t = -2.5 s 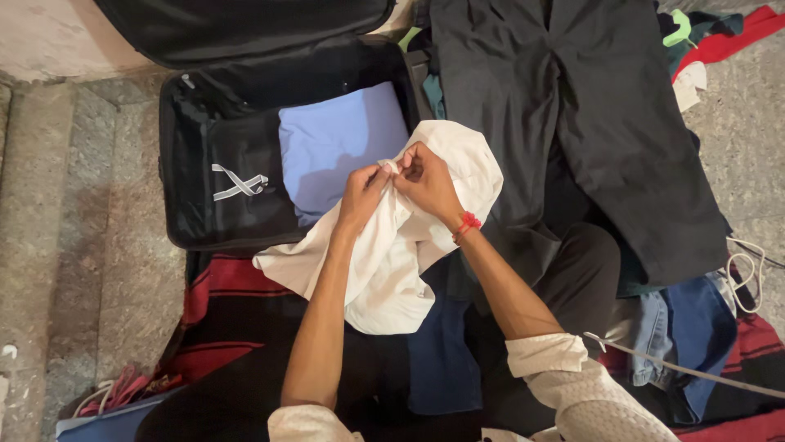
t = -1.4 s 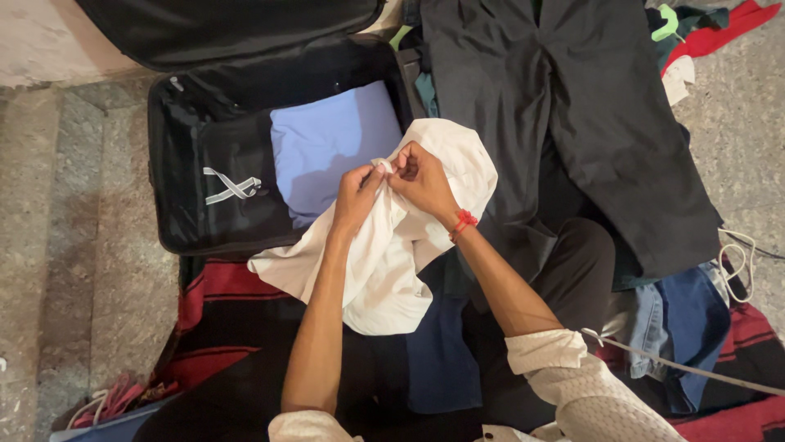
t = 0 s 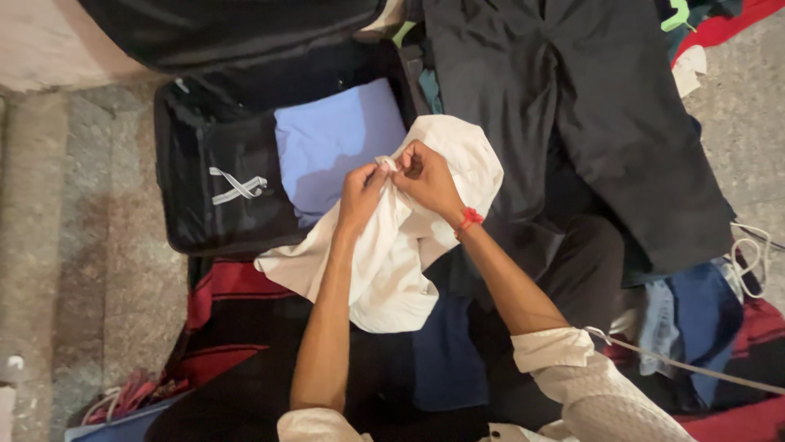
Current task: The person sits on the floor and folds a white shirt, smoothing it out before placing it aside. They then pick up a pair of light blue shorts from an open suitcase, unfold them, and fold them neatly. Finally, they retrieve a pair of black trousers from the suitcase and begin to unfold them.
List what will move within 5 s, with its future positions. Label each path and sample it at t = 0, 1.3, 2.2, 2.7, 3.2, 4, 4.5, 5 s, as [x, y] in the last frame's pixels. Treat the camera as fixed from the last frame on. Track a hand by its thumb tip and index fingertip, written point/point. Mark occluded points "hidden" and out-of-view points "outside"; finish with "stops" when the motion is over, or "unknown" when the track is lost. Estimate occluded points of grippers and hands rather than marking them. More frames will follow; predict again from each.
right hand: [394, 172]/[408, 167] [394, 174]/[406, 167] [393, 173]/[405, 164] [392, 175]/[404, 164] [392, 175]/[404, 166] [453, 137]/[428, 118] [381, 181]/[403, 183] [391, 180]/[396, 164]

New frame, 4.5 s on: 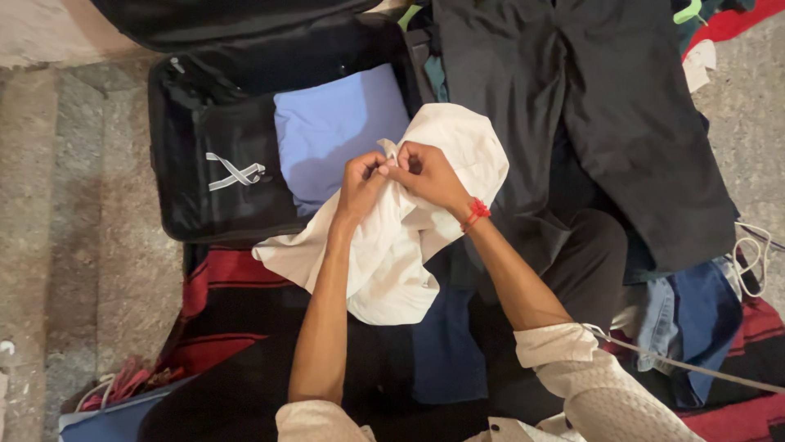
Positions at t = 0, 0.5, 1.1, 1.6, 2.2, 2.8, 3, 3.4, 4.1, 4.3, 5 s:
right hand: [386, 170]/[408, 173] [396, 170]/[402, 154] [395, 168]/[402, 155] [396, 168]/[406, 154] [398, 169]/[406, 157] [394, 163]/[407, 156] [396, 167]/[403, 156] [399, 168]/[407, 157] [402, 162]/[415, 148] [402, 165]/[416, 148] [397, 167]/[413, 145]

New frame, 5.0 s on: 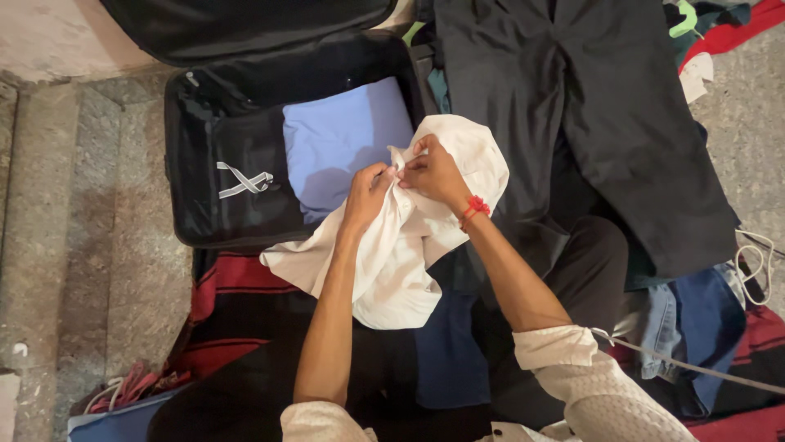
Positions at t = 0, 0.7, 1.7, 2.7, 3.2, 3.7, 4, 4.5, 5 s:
left hand: [393, 168]/[390, 178] [390, 166]/[383, 184] [390, 171]/[387, 188] [370, 149]/[358, 164] [385, 133]/[382, 109] [395, 155]/[388, 161] [395, 174]/[399, 171] [387, 157]/[396, 160] [394, 161]/[396, 157]
right hand: [400, 173]/[416, 153] [403, 172]/[416, 158] [399, 180]/[409, 162] [409, 151]/[402, 145] [422, 125]/[412, 84] [391, 156]/[402, 157] [391, 162]/[404, 160] [392, 161]/[399, 161] [402, 155]/[401, 160]

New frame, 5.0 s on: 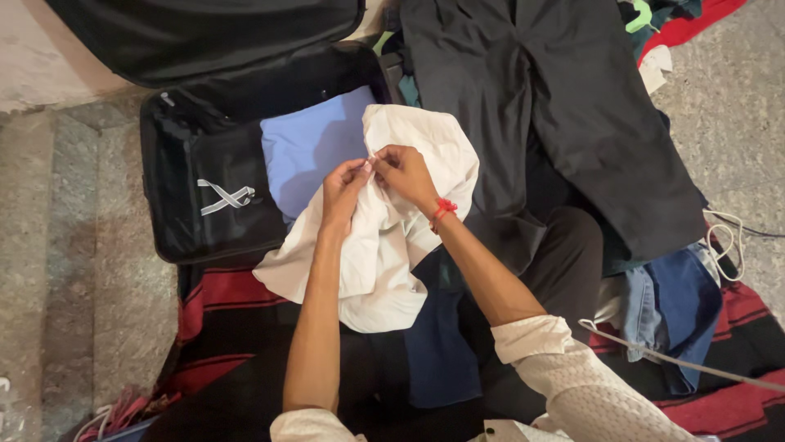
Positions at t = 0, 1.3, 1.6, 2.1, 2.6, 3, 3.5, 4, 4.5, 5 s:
left hand: [368, 168]/[370, 164] [368, 172]/[369, 170] [366, 173]/[370, 172] [367, 175]/[372, 176] [371, 168]/[375, 175] [368, 164]/[370, 162] [368, 169]/[377, 164] [383, 176]/[378, 172] [371, 180]/[370, 169] [324, 215]/[305, 218]
right hand: [374, 161]/[374, 166] [377, 164]/[376, 166] [377, 167]/[379, 171] [377, 172]/[383, 178] [377, 170]/[386, 174] [378, 160]/[388, 163] [385, 157]/[389, 159] [425, 273]/[426, 252] [676, 266]/[677, 277] [441, 175]/[442, 162]

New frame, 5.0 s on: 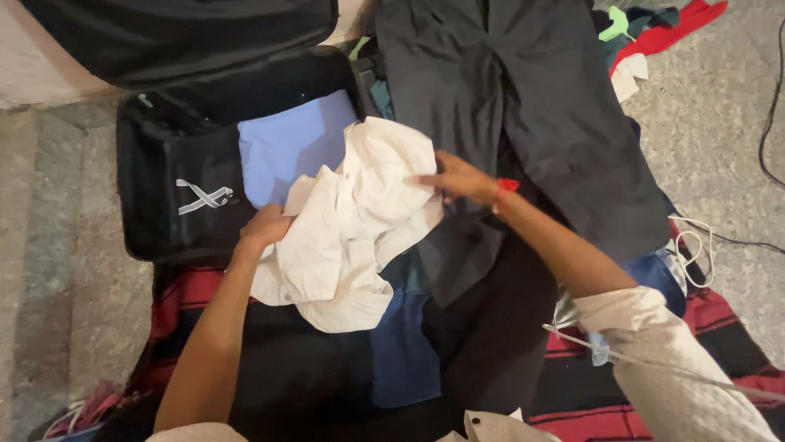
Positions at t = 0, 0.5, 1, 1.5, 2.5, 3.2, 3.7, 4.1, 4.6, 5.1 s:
white button-up shirt: [348, 226] [364, 212] [514, 238] [498, 195] [470, 120] [452, 126] [469, 126] [466, 119] [461, 137] [494, 136]
left hand: [307, 215]/[289, 216] [284, 181]/[295, 174] [387, 277]/[401, 268] unknown
right hand: [419, 178]/[422, 165] [489, 170]/[480, 164] [684, 190]/[673, 171] [605, 81]/[616, 59] [542, 129]/[543, 115] [547, 145]/[546, 146] [631, 85]/[632, 85] [550, 117]/[578, 87] [561, 84]/[558, 79] [611, 98]/[607, 105]

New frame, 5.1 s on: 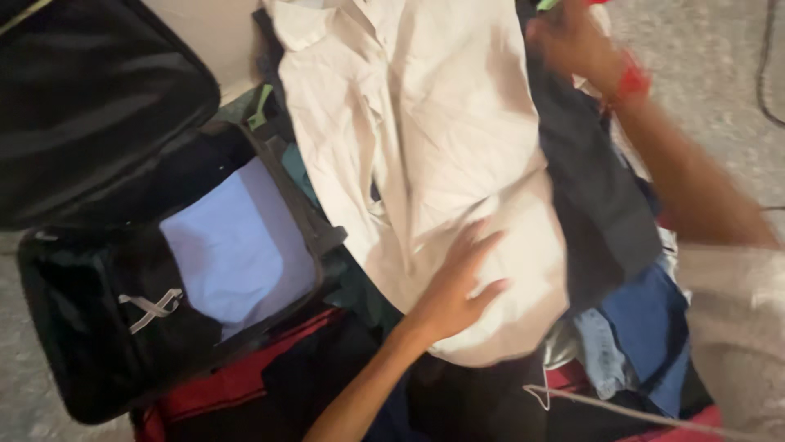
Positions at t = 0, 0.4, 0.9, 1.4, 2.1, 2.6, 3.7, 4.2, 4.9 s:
white button-up shirt: [429, 160] [431, 157] [439, 156] [460, 161] [483, 198] [484, 202] [483, 192] [484, 175] [493, 176]
left hand: [502, 287]/[494, 236] [412, 294]/[413, 285] [449, 326]/[465, 303] [465, 293]/[446, 273] [414, 319]/[402, 305] [390, 215]/[371, 183] [349, 192]/[342, 176] [184, 49]/[203, 33] [299, 87]/[272, 69]
right hand: [550, 65]/[550, 71] [536, 165]/[537, 180] [548, 216]/[525, 204] [590, 218]/[555, 214] [719, 222]/[755, 203] outside [443, 359]/[432, 340] [427, 356]/[431, 320] [431, 413]/[421, 354]

